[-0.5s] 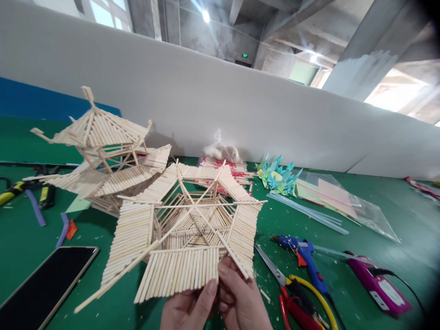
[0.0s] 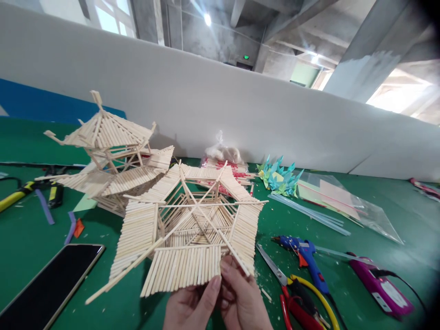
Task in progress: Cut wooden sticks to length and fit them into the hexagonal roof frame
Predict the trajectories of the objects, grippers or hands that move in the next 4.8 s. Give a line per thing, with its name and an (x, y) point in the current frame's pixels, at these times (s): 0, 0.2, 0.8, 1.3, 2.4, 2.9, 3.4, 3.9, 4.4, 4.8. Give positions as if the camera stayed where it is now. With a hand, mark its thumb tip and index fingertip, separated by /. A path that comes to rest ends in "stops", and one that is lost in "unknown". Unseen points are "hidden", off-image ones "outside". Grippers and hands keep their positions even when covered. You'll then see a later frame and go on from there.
wooden chopsticks in red-printed wrapper: hidden hidden hidden hidden (216, 310) (219, 307) (214, 286) (205, 288) (180, 299) (190, 293)
small wooden offcut: hidden hidden hidden hidden hidden hidden hidden (180, 304) (183, 316) (199, 323)
right hand: (224, 265)/(224, 269) (224, 266)/(225, 270) (225, 264)/(226, 271) (225, 261)/(227, 272) (269, 308)/(269, 318) (270, 324)/(267, 318) (234, 315)/(227, 301) (195, 315)/(185, 305) (190, 314)/(191, 318) (210, 321)/(201, 315)

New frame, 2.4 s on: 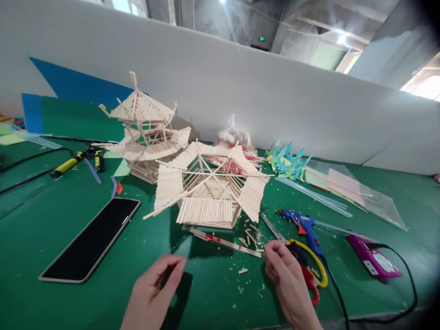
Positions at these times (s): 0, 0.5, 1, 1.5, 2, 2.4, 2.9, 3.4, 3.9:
wooden chopsticks in red-printed wrapper: (225, 243) (228, 243) (224, 231) (217, 228) (199, 232) (205, 234) (206, 245) (208, 242) (227, 249)
small wooden offcut: hidden hidden hidden (198, 240) (200, 249) (211, 256) (232, 241) (241, 231) hidden
left hand: (187, 264)/(186, 267) (204, 239)/(213, 237) (197, 237)/(202, 242) (189, 234)/(194, 239) (172, 243)/(178, 243) (174, 244)/(178, 247) (183, 245)/(186, 241) (173, 254)/(182, 251) (209, 262)/(204, 283)
right hand: (267, 245)/(266, 253) (266, 257)/(265, 256) (239, 251)/(233, 242) (209, 248)/(202, 241) (205, 249)/(205, 252) (220, 255)/(213, 252) (236, 237)/(232, 242) (245, 236)/(239, 229) (227, 246)/(222, 254)

